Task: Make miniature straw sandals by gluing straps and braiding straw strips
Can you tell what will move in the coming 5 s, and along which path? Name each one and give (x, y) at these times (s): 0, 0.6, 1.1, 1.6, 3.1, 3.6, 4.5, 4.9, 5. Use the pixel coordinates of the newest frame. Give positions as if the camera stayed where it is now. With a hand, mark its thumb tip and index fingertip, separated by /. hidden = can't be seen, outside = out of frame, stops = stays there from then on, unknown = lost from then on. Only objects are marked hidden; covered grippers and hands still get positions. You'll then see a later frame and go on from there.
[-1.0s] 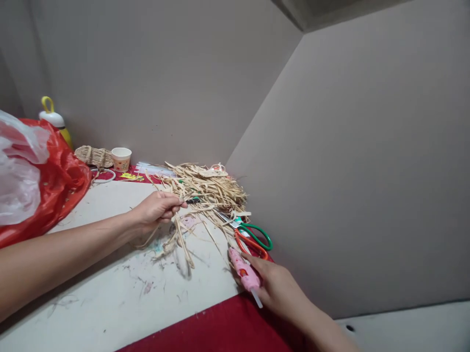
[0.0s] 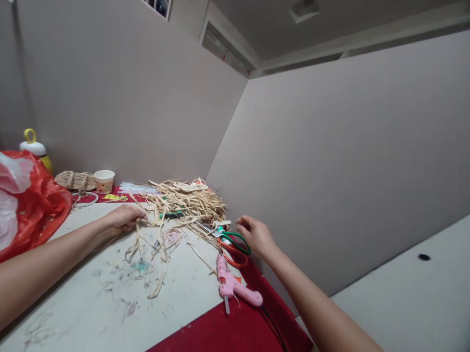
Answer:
braided bunch of straw strips: (140, 233) (138, 236) (137, 237) (138, 237) (147, 199) (105, 178) (116, 174) (120, 174) (120, 174)
green and white glue stick: (220, 232) hidden hidden (226, 211) hidden hidden (209, 219) stops
left hand: (148, 216)/(145, 219) (148, 217)/(146, 222) (148, 219)/(146, 223) (148, 219)/(146, 223) (148, 182)/(152, 192) (108, 154)/(118, 164) (116, 157)/(121, 167) (120, 159)/(125, 167) (121, 158)/(123, 168)
right hand: (239, 226)/(235, 226) (219, 229)/(224, 235) (217, 231)/(219, 233) (222, 206)/(231, 193) (147, 194)/(154, 181) (103, 173)/(111, 175) (113, 166)/(119, 171) (116, 162)/(124, 173) (116, 162)/(126, 173)

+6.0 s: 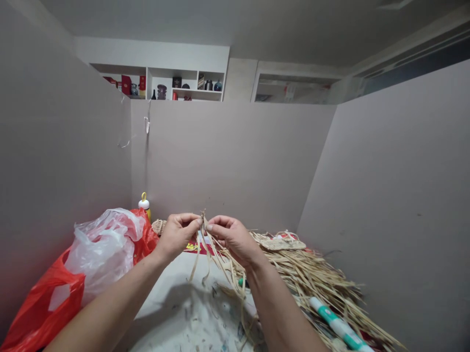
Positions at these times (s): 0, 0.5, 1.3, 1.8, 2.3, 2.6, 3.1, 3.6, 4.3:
left hand: (205, 220)/(208, 227) (204, 222)/(208, 228) (204, 223)/(203, 239) (202, 220)/(203, 229) (206, 218)/(204, 225) (208, 218)/(207, 226) (211, 222)/(212, 230) (211, 225)/(214, 234) (204, 236)/(217, 234)
right hand: (206, 226)/(210, 228) (203, 225)/(209, 227) (204, 226)/(200, 233) (198, 233)/(198, 239) (222, 211)/(222, 218) (234, 211)/(242, 198) (200, 236)/(193, 229) (207, 227)/(208, 244) (205, 230)/(207, 242)

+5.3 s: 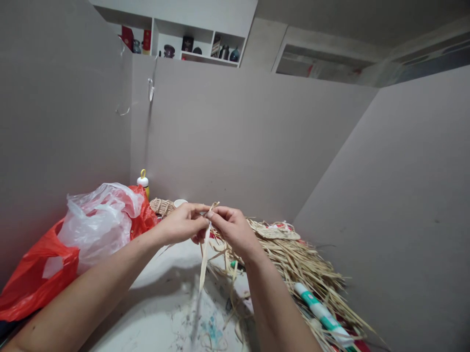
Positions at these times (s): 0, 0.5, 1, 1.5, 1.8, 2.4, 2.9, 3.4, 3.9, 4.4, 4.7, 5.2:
braided bunch of straw strips: (209, 223) (210, 225) (212, 226) (207, 215) (204, 209) (205, 210) (211, 222) (206, 218) (203, 223) (205, 222) stops
left hand: (209, 225)/(222, 214) (212, 218)/(216, 227) (212, 220)/(213, 228) (207, 206)/(211, 213) (208, 205)/(210, 209) (210, 204)/(211, 206) (215, 219)/(217, 219) (207, 217)/(216, 216) (204, 223)/(218, 220) (202, 219)/(217, 210) (206, 216)/(215, 210) (212, 217)/(217, 211)
right hand: (206, 213)/(209, 225) (205, 219)/(211, 233) (207, 222)/(214, 236) (212, 212)/(212, 228) (202, 220)/(198, 231) (218, 207)/(214, 200) (211, 215)/(212, 234) (207, 214)/(213, 233) (206, 215)/(212, 230) (209, 210)/(210, 224) stops

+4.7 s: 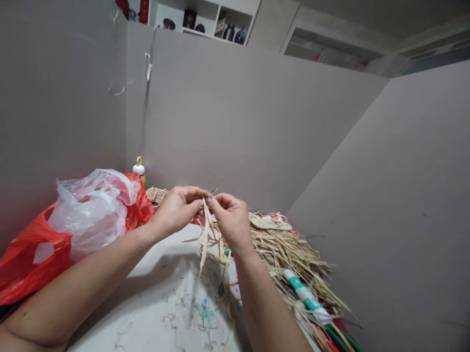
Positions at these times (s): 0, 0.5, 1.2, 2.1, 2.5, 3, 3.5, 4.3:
braided bunch of straw strips: (206, 211) (206, 210) (207, 212) (203, 206) (202, 197) (208, 200) (204, 200) (204, 198)
left hand: (204, 204)/(213, 199) (210, 206)/(215, 200) (203, 205)/(215, 200) (210, 200)/(213, 204) (205, 188)/(205, 196) (208, 195)/(210, 194) (207, 192)/(200, 202) (205, 194)/(202, 201)
right hand: (206, 197)/(208, 209) (208, 198)/(208, 211) (204, 202)/(208, 208) (204, 206)/(204, 211) (205, 203)/(204, 204) (213, 205)/(209, 207) (213, 206)/(207, 207) (216, 199)/(213, 206)

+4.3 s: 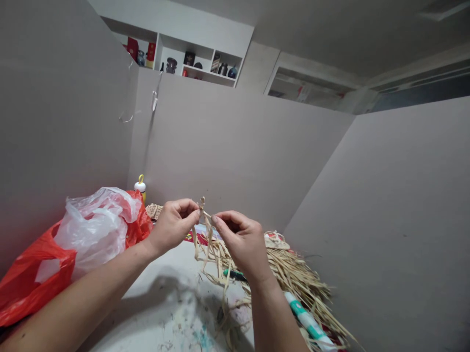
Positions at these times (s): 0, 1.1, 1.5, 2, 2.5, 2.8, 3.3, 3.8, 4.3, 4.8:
braided bunch of straw strips: (203, 217) (207, 219) (210, 226) (208, 227) (207, 228) (209, 230) (215, 229) (208, 228) (209, 233) (211, 235)
left hand: (204, 213)/(201, 220) (208, 214)/(203, 216) (214, 223)/(213, 230) (208, 226)/(217, 227) (209, 227)/(218, 225) (204, 226)/(219, 223) (208, 230)/(219, 213) (214, 219)/(207, 227) (213, 216)/(207, 225) (217, 221)/(208, 229)
right hand: (214, 218)/(211, 225) (219, 215)/(216, 202) (210, 226)/(213, 244) (212, 222)/(212, 241) (208, 218)/(211, 240) (207, 222)/(214, 239) (215, 218)/(211, 228) (208, 234)/(199, 245) (211, 233)/(211, 249) (212, 238)/(213, 253)

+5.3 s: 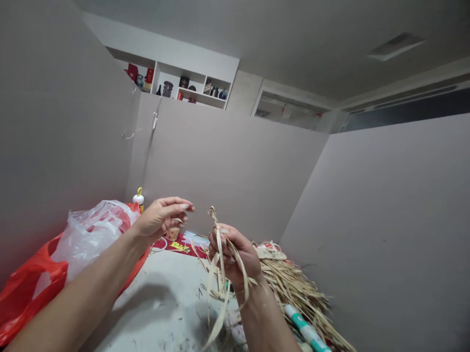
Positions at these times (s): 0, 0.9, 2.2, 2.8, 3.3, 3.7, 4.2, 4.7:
braided bunch of straw strips: (217, 238) (222, 245) (278, 313) (235, 315) (215, 316) (243, 336) stops
green and white glue stick: (306, 330) (306, 330) (306, 330) (328, 341) (351, 328) (311, 321) (266, 321) (228, 286)
left hand: (189, 210)/(192, 207) (213, 231)/(211, 233) (241, 277)/(234, 278) (215, 295)/(204, 294) (203, 299)/(201, 296) (211, 275)/(210, 275) (275, 325)/(271, 299) (246, 282)/(244, 284)
right hand: (220, 233)/(225, 245) (208, 243)/(202, 255) (345, 301)/(366, 334) outside (372, 322)/(375, 338) (329, 303)/(340, 334) (283, 311)/(266, 297) (304, 317)/(307, 334)

